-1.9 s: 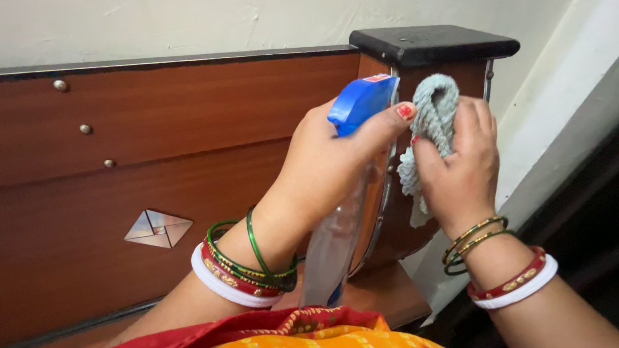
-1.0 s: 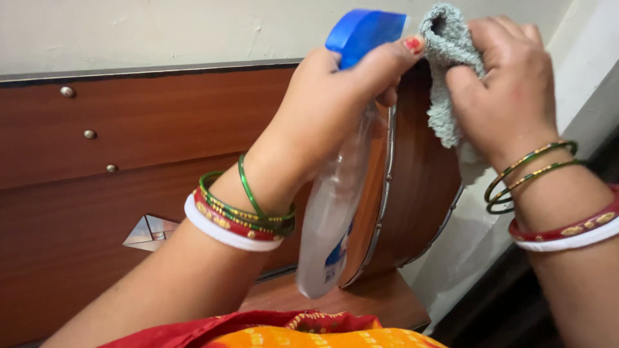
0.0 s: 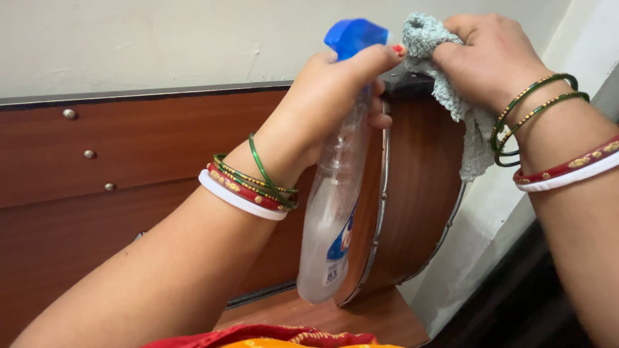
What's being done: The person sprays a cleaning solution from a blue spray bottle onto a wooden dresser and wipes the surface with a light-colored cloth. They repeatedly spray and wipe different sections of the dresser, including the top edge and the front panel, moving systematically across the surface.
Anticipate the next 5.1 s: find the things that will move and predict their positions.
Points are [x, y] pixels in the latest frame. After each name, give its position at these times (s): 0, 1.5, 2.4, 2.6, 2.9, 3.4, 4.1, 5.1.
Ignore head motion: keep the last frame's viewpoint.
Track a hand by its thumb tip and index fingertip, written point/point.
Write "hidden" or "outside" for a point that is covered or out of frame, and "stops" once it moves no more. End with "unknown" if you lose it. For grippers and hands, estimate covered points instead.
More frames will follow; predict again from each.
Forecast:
clear spray bottle with blue nozzle: [340, 162] [333, 171] [330, 170] [331, 171] [331, 168] [325, 175] [322, 190] [313, 194]
light blue-green cloth: [451, 85] [444, 101] [453, 96] [457, 88] [455, 85] [433, 87] [477, 87] [430, 114]
left hand: [394, 51]/[383, 75] [387, 60]/[384, 76] [400, 65]/[383, 83] [393, 62]/[378, 81] [387, 57]/[371, 83] [378, 68]/[371, 84] [372, 81]/[369, 99] [366, 89]/[365, 102]
right hand: [441, 49]/[437, 45] [385, 65]/[386, 64] [441, 61]/[442, 58] [446, 49]/[448, 49] [447, 45]/[449, 43] [379, 42]/[385, 58] [458, 52]/[461, 51] [409, 73]/[393, 65]

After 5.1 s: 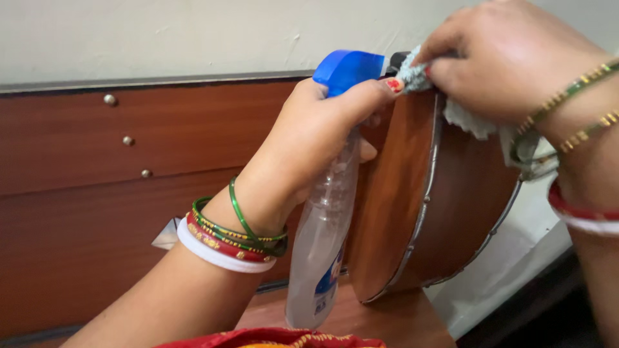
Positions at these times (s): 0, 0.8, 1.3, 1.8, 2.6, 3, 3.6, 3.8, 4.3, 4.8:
clear spray bottle with blue nozzle: [332, 191] [343, 199] [344, 199] [353, 207] [373, 227] [374, 229] [365, 237] [356, 238] [335, 256] [333, 267]
light blue-green cloth: [459, 111] [487, 106] [472, 61] [458, 82] [463, 202] [455, 133] [423, 147] [425, 179] [472, 146] [471, 145]
left hand: [390, 86]/[389, 98] [405, 97]/[396, 114] [410, 95]/[402, 113] [423, 116]/[413, 130] [429, 160]/[427, 148] [420, 159]/[418, 156] [401, 174]/[397, 167] [392, 181]/[388, 161] [361, 208]/[353, 209] [358, 232]/[347, 225]
right hand: [439, 68]/[423, 58] [467, 63]/[457, 56] [459, 44]/[458, 39] [457, 71]/[459, 58] [446, 209]/[470, 181] [455, 148]/[455, 114] [414, 174]/[418, 140] [415, 202]/[416, 171] [472, 147]/[483, 119] [480, 142]/[484, 113]

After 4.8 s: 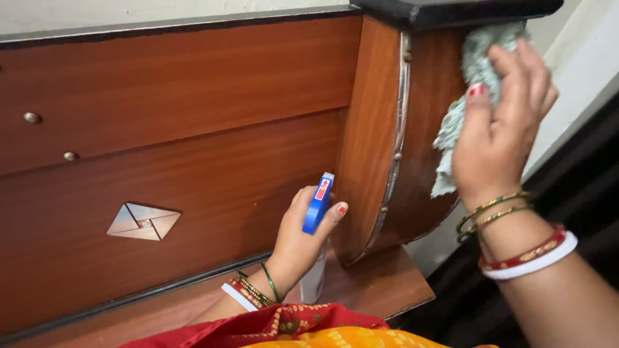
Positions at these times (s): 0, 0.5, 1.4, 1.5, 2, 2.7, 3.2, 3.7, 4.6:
light blue-green cloth: [470, 102] [429, 98] [465, 111] [462, 137] [474, 94] [392, 199] [415, 111] [416, 182] [460, 136]
right hand: [482, 97]/[489, 60] [421, 118]/[427, 80] [470, 107]/[490, 69] [459, 138]/[486, 106] [476, 76]/[505, 45] [361, 231]/[388, 186] [385, 129]/[424, 73] [393, 198]/[428, 153] [443, 131]/[488, 95]

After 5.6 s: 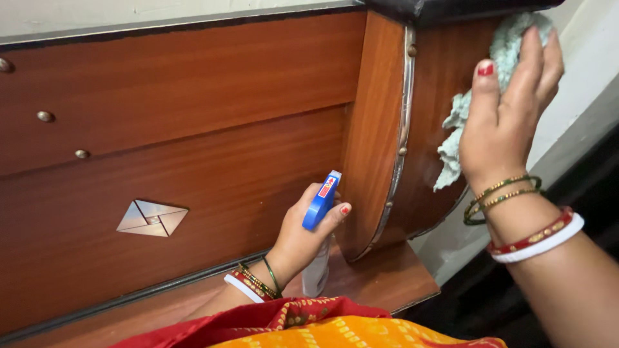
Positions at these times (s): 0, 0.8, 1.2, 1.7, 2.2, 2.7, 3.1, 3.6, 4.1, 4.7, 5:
clear spray bottle with blue nozzle: [321, 242] [320, 241] [320, 238] [318, 243] [309, 258] [374, 254] [364, 256] [349, 263] [330, 252] [331, 256] [334, 255]
light blue-green cloth: [482, 95] [472, 86] [411, 103] [395, 197] [448, 171] [441, 215] [432, 224] [424, 227] [417, 197] [452, 158] [408, 193]
left hand: [346, 209]/[338, 197] [346, 208]/[337, 198] [346, 206]/[338, 193] [347, 214]/[334, 200] [338, 234]/[333, 213] [417, 225]/[416, 215] [407, 230]/[395, 220] [381, 247]/[378, 232] [356, 226]/[349, 216] [358, 232]/[350, 223] [360, 229]/[352, 222]
right hand: [482, 72]/[530, 38] [455, 69]/[511, 31] [364, 137]/[417, 79] [368, 227]/[397, 180] [434, 174]/[487, 135] [431, 227]/[468, 183] [428, 230]/[468, 194] [420, 228]/[450, 197] [413, 211]/[432, 173] [450, 153]/[478, 121] [400, 207]/[416, 166]

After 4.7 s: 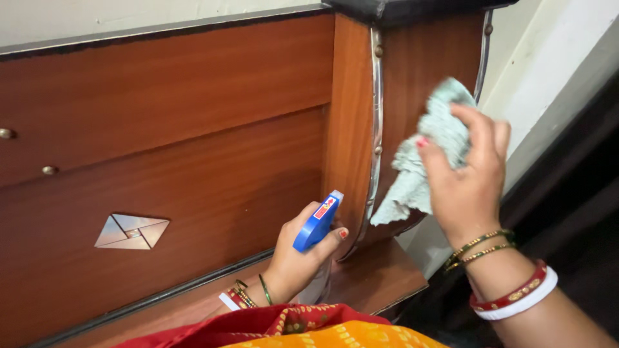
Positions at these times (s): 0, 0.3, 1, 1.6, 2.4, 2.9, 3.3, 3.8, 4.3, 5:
light blue-green cloth: [428, 153] [388, 191] [453, 151] [462, 106] [471, 100] [410, 233] [420, 204] [415, 216] [396, 247] [396, 251]
right hand: [426, 148]/[451, 116] [382, 204]/[394, 163] [453, 156]/[483, 116] [473, 95]/[506, 45] [473, 103]/[504, 45] [419, 216]/[433, 200] [424, 193]/[462, 165] [427, 197]/[416, 197] [407, 229]/[403, 223] [405, 234]/[402, 227]

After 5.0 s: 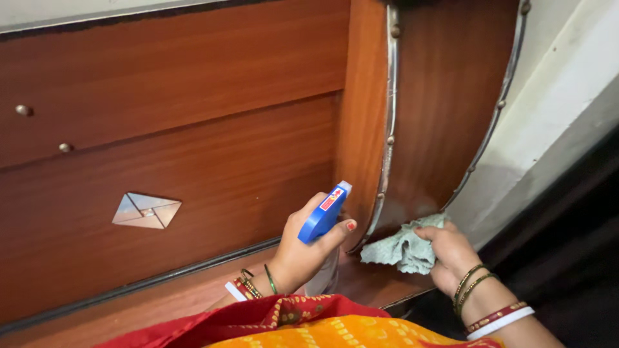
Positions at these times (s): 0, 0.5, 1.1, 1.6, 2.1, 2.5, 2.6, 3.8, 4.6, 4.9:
clear spray bottle with blue nozzle: [325, 249] [324, 251] [323, 247] [325, 251] [325, 250] [324, 249] [323, 249] [331, 196] [313, 247] [307, 248]
light blue-green cloth: [406, 246] [393, 253] [400, 252] [397, 255] [430, 217] [483, 127] [494, 101] [424, 155] [390, 204] [412, 88]
left hand: [351, 224]/[342, 216] [351, 224]/[343, 214] [351, 221]/[342, 212] [353, 224]/[344, 213] [352, 225]/[342, 214] [353, 223]/[345, 212] [352, 223]/[344, 210] [381, 129]/[377, 93] [343, 217]/[334, 205] [331, 218]/[325, 208]
right hand: [417, 229]/[414, 221] [405, 237]/[395, 235] [411, 236]/[413, 225] [409, 239]/[408, 228] [441, 205]/[450, 182] [496, 111]/[538, 52] [512, 77]/[549, 9] [431, 158]/[447, 101] [384, 225]/[390, 184] [416, 96]/[415, 37]

